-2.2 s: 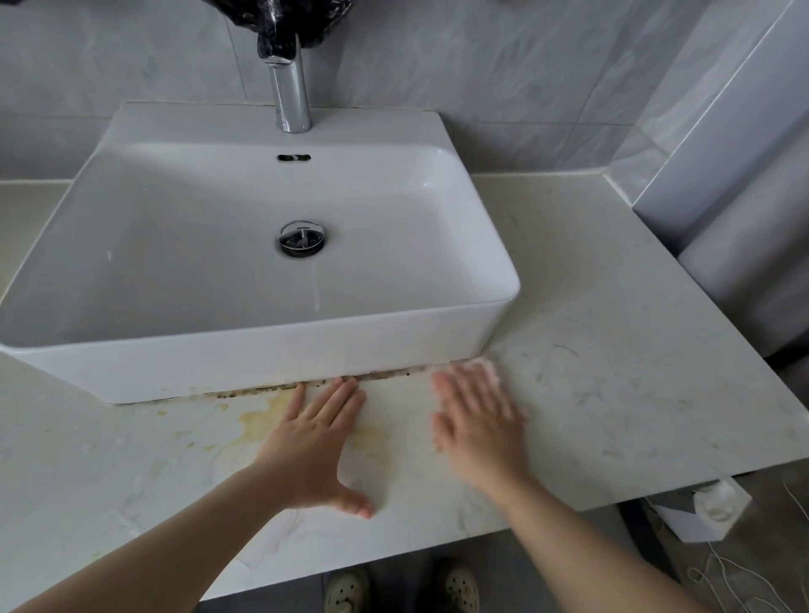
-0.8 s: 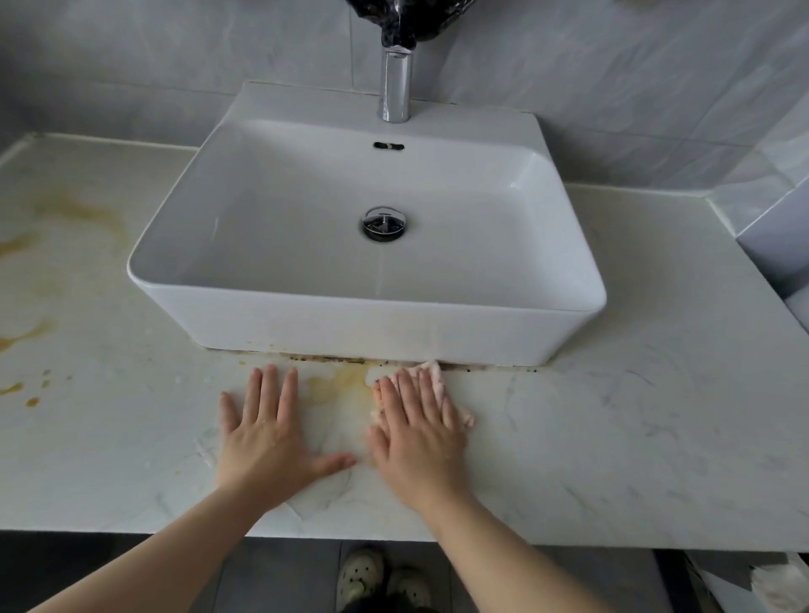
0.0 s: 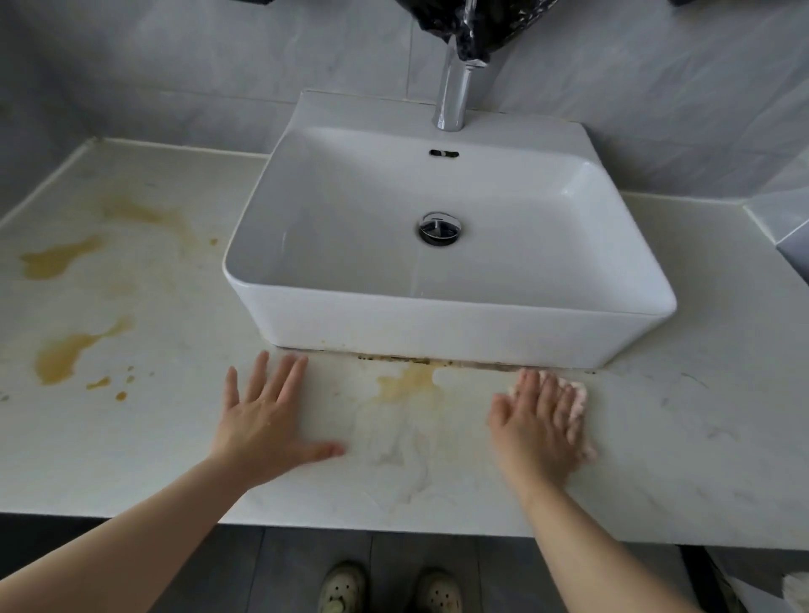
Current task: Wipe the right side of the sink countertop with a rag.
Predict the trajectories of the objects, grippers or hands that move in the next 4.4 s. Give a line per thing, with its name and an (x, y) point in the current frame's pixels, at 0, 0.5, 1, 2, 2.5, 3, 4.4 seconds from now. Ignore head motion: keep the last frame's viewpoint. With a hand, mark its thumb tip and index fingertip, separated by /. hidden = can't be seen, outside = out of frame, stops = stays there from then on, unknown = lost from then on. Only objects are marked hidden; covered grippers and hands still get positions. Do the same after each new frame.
pink patterned rag: (556, 407) (539, 416) (522, 408) (402, 406) (405, 396) (351, 397) (387, 417)
left hand: (349, 446)/(303, 348) (327, 442)/(285, 352) (327, 441)/(287, 352) (321, 428)/(285, 353) (288, 408)/(288, 353) (276, 405)/(267, 367) (280, 403)/(284, 387)
right hand: (507, 389)/(536, 363) (478, 390)/(520, 365) (465, 386)/(511, 363) (336, 427)/(383, 386) (373, 411)/(388, 382) (304, 430)/(316, 394) (342, 452)/(348, 408)

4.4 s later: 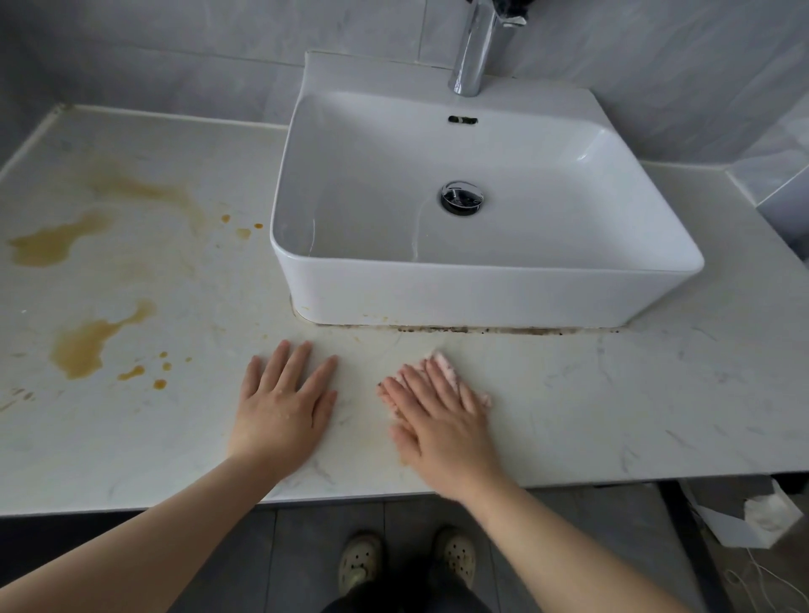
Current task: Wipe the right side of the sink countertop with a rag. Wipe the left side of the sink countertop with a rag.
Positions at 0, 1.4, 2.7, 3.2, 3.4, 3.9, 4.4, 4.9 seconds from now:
pink patterned rag: (435, 386) (464, 220) (451, 310) (469, 402) (456, 394) (537, 361) (511, 372) (615, 365)
left hand: (332, 379)/(324, 364) (346, 375)/(327, 350) (347, 375)/(327, 347) (348, 371)/(329, 339) (349, 372)/(329, 341) (348, 372)/(328, 336) (348, 373)/(328, 336) (347, 374)/(327, 343)
right hand: (397, 422)/(392, 380) (460, 200)/(469, 189) (438, 331)/(450, 300) (479, 350)/(471, 352) (454, 388)/(444, 385) (514, 370)/(519, 345) (471, 397)/(469, 358) (593, 355)/(608, 344)

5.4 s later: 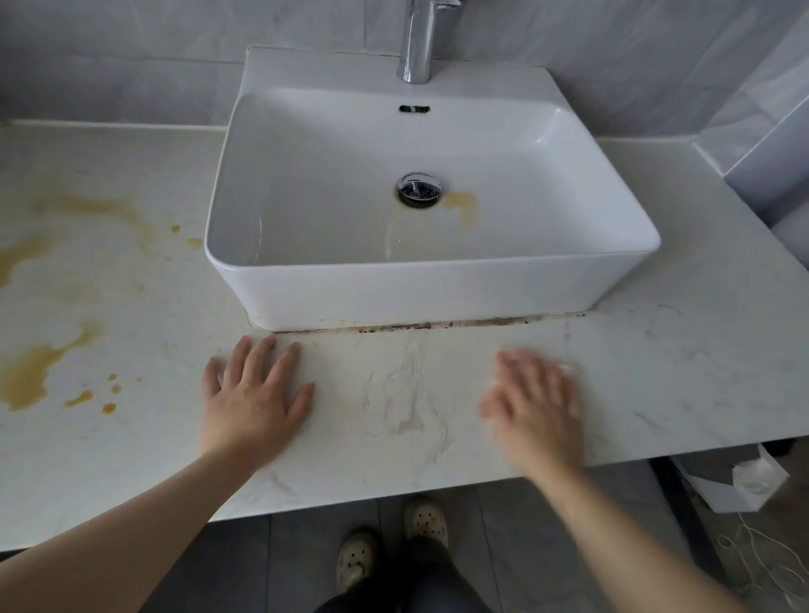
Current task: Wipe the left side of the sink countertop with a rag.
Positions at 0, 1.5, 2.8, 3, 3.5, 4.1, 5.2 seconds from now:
pink patterned rag: (533, 379) (360, 384) (297, 357) (366, 358) (377, 374) (311, 418) (302, 389)
left hand: (307, 383)/(288, 350) (228, 398)/(259, 339) (207, 389)/(218, 363) (209, 392)/(220, 365) (207, 411)/(231, 339) (226, 430)/(236, 360) (118, 485)/(114, 421)
right hand: (493, 389)/(498, 350) (364, 380)/(362, 352) (291, 381)/(289, 342) (313, 367)/(349, 323) (313, 387)/(337, 348) (297, 437)/(296, 399) (267, 394)/(298, 347)

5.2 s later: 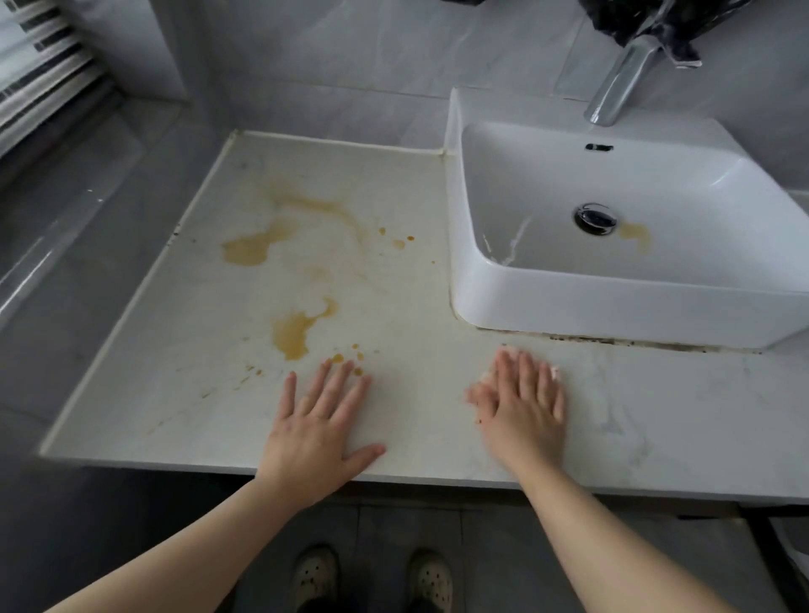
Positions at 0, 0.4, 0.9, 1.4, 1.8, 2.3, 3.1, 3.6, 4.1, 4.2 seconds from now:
pink patterned rag: (516, 379) (444, 365) (415, 335) (333, 363) (350, 372) (214, 421) (118, 397) (300, 348) (361, 311) (326, 335)
left hand: (383, 433)/(358, 382) (280, 401)/(197, 337) (270, 402)/(191, 344) (263, 406)/(188, 342) (214, 430)/(185, 345) (146, 429)/(131, 398) (42, 498)/(38, 456) (159, 395)/(165, 345) (192, 369)/(181, 318) (194, 369)/(184, 318)
right hand: (487, 378)/(507, 342) (413, 373)/(437, 334) (368, 347)/(394, 310) (297, 383)/(317, 338) (320, 394)/(347, 355) (186, 437)/(195, 389) (91, 416)/(102, 366) (281, 368)/(298, 337) (333, 323)/(354, 290) (300, 353)/(319, 317)

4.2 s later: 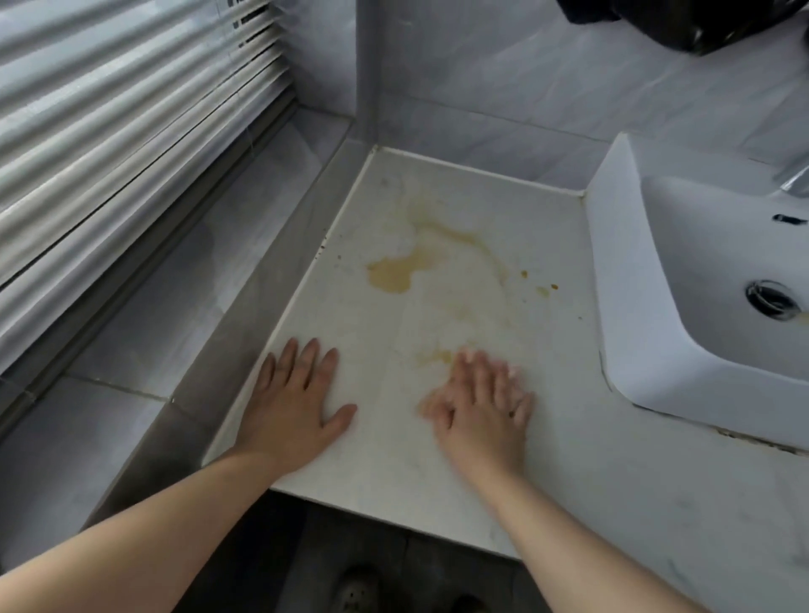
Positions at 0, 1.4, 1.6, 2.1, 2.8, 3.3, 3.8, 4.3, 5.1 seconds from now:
pink patterned rag: (468, 383) (431, 387) (496, 395) (469, 428) (354, 337) (385, 351) (527, 344) (552, 307) (558, 293)
left hand: (350, 403)/(331, 341) (351, 400)/(322, 335) (350, 400)/(321, 335) (339, 409)/(291, 351) (287, 440)/(273, 410) (305, 426)/(290, 398) (377, 343)/(348, 298) (386, 329)/(338, 289) (377, 332)/(333, 313)
right hand: (442, 400)/(457, 360) (408, 407)/(424, 367) (476, 416)/(484, 372) (458, 434)/(473, 390) (341, 344)/(341, 301) (387, 362)/(393, 316) (510, 346)/(529, 315) (518, 316)/(541, 289) (526, 295)/(548, 276)

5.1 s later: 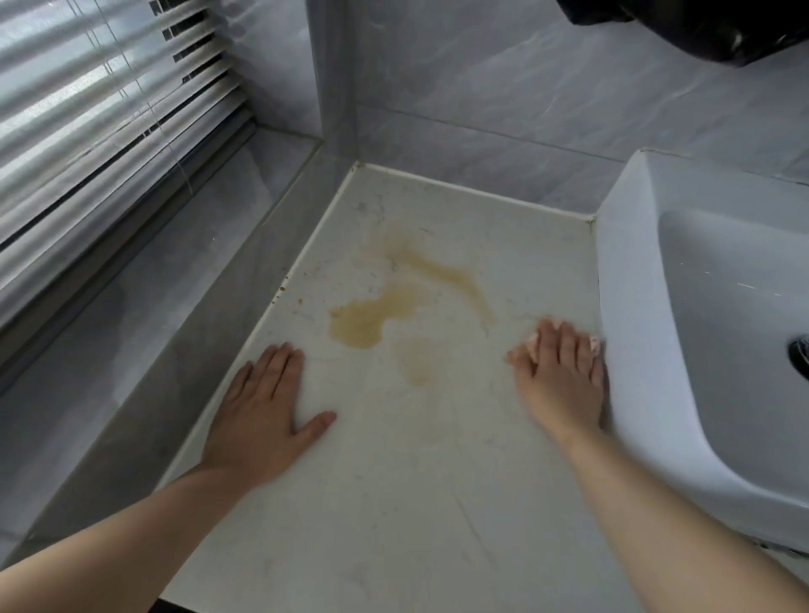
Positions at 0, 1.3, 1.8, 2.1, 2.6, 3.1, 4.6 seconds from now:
pink patterned rag: (554, 346) (378, 390) (360, 387) (431, 319) (398, 282) (301, 296) (472, 349)
left hand: (331, 400)/(291, 366) (308, 383)/(281, 364) (293, 388)/(276, 362) (287, 386)/(273, 364) (287, 387)/(275, 362) (288, 387)/(277, 359) (323, 383)/(305, 363)
right hand: (514, 350)/(543, 323) (350, 425)/(359, 382) (343, 405)/(343, 367) (404, 327)/(422, 299) (380, 293)/(390, 265) (287, 311)/(284, 302) (450, 367)/(468, 326)

